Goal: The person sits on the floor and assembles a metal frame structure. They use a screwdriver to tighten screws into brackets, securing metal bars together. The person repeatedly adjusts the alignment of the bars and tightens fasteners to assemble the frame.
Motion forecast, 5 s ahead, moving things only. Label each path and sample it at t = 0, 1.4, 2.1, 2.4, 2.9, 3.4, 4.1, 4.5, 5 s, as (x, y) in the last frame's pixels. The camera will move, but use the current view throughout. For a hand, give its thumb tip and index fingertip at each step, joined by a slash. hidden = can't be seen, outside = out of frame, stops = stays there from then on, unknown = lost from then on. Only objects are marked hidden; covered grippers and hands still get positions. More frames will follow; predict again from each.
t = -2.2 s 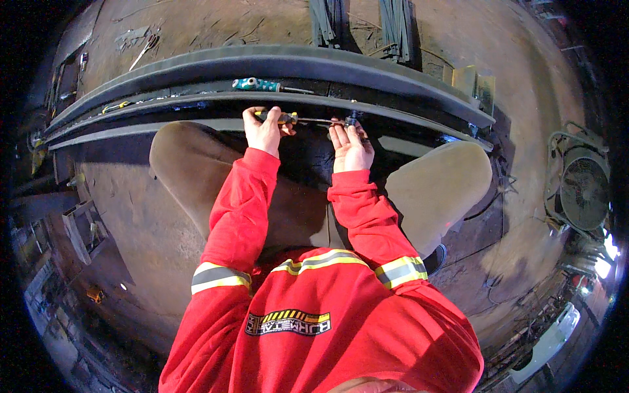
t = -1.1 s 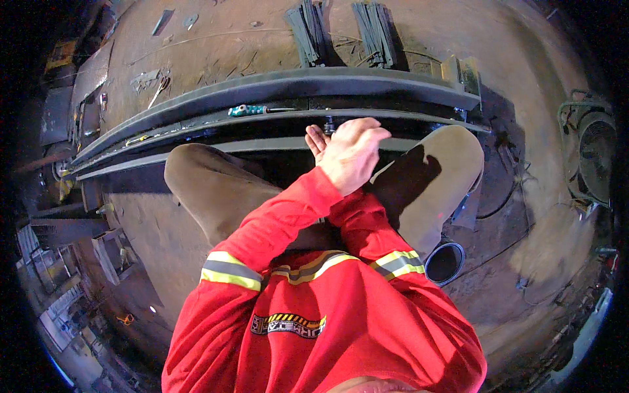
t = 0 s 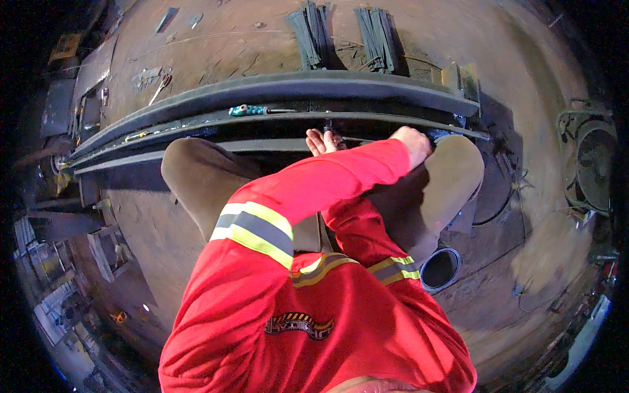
yellow and black screwdriver: (377, 141) (284, 134) (290, 133) (288, 133) (369, 134) (379, 139) (281, 134) stops
left hand: (416, 149)/(413, 145) (262, 125)/(252, 126) (267, 125)/(261, 125) (268, 128)/(265, 123) (403, 145)/(409, 135) (415, 147)/(416, 140) (264, 125)/(256, 124) (275, 123)/(266, 122) (272, 136)/(262, 127)
right hand: (330, 131)/(323, 128) (339, 134)/(334, 134) (337, 134)/(333, 134) (338, 133)/(329, 133) (332, 137)/(329, 133) (329, 134)/(322, 132) (338, 135)/(336, 132) stops

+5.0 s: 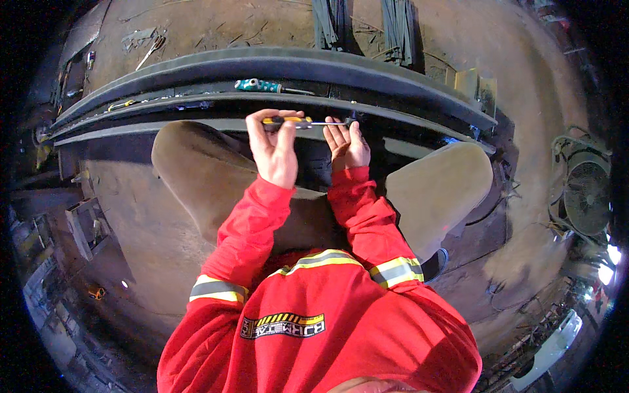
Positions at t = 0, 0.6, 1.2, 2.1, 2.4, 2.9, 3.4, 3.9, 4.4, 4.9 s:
yellow and black screwdriver: (305, 123) hidden hidden (297, 112) (296, 114) (296, 117) (297, 117) (302, 117) (377, 133) (379, 129)
left hand: (289, 122)/(278, 111) (423, 137)/(426, 130) (418, 139)/(439, 141) (276, 102)/(260, 100) (275, 104)/(259, 104) (274, 107)/(261, 106) (276, 105)/(260, 104) (282, 105)/(272, 105) (412, 156)/(427, 145) (417, 149)/(432, 139)
right hand: (358, 123)/(347, 124) (327, 109)/(329, 108) (353, 92)/(352, 92) (357, 123)/(354, 122) (355, 123)/(353, 122) (356, 123)/(352, 123) (355, 124)/(352, 123) (354, 123)/(351, 122) (360, 132)/(355, 128) (344, 121)/(339, 119)

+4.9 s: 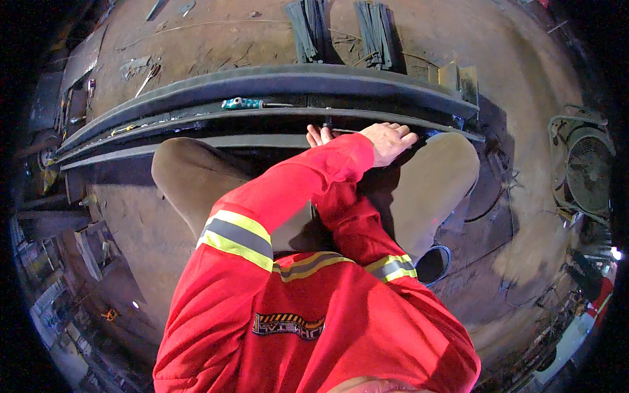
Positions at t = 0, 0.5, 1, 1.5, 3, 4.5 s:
yellow and black screwdriver: (361, 133) (377, 135) (358, 106) (278, 129) hidden (276, 123)
left hand: (400, 147)/(415, 136) (402, 147)/(410, 133) (374, 111)/(371, 94) (261, 122)/(248, 120) (385, 159)/(393, 154) (257, 115)/(240, 114)
right hand: (328, 130)/(324, 128) (332, 129)/(331, 129) (337, 130)/(335, 127) (338, 130)/(335, 129) (333, 135)/(333, 133) (339, 129)/(337, 130)

